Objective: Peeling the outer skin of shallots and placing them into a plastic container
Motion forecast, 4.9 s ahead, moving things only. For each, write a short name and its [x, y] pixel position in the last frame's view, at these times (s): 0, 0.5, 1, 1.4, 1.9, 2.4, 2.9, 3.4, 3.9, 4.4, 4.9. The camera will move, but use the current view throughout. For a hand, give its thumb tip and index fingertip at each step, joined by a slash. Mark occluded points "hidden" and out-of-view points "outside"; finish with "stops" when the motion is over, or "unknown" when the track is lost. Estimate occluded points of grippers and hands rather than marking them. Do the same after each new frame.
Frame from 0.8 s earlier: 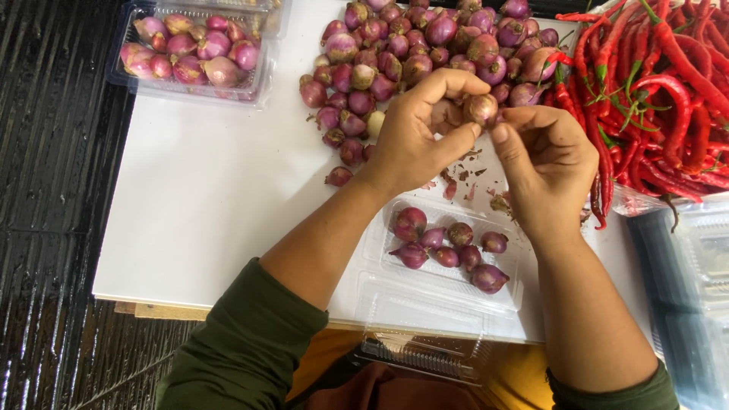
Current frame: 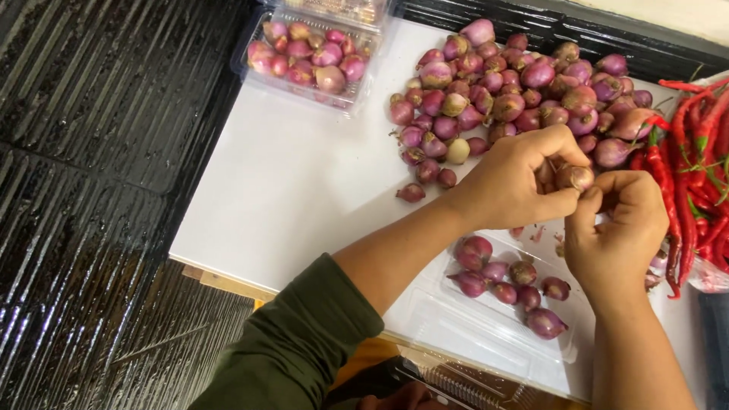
small pinkish shallot: [575, 179] [557, 153] [560, 156] [561, 168] [561, 157] [568, 157] [568, 158] [572, 157] [581, 158] [581, 154] [569, 165]
left hand: [576, 193]/[580, 180] [557, 162]/[569, 138] [563, 173]/[565, 149] [568, 183]/[576, 152] [562, 170]/[580, 144] [579, 174]/[579, 150] [567, 164]/[584, 141] [564, 164]/[570, 150] [563, 162]/[565, 162] [565, 163]/[559, 170] [548, 156]/[544, 167]
right hand: [597, 193]/[596, 193] [576, 171]/[583, 164] [576, 170]/[578, 169] [577, 178]/[580, 180] [571, 173]/[578, 164] [571, 172]/[583, 153] [570, 175]/[592, 149] [578, 173]/[588, 152] [597, 166]/[607, 146] [575, 171]/[607, 157] [575, 176]/[592, 164]

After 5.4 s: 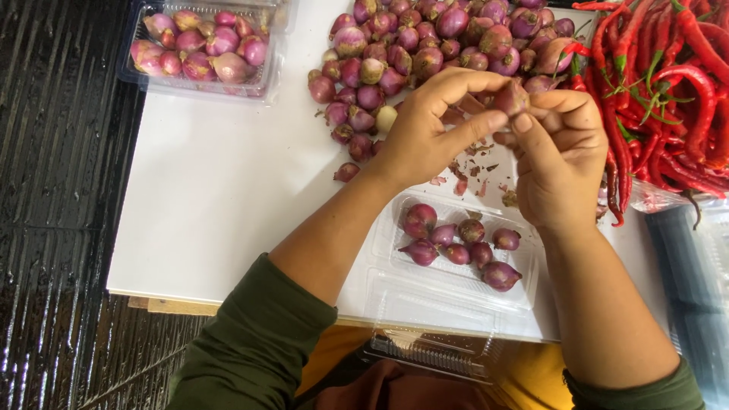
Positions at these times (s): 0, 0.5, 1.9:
small pinkish shallot: [509, 100] [494, 113] [485, 110]
left hand: [499, 116]/[504, 80] [486, 129]/[506, 96] [487, 126]/[503, 98]
right hand: [521, 119]/[537, 103] [511, 115]/[513, 120] [506, 118]/[507, 113]

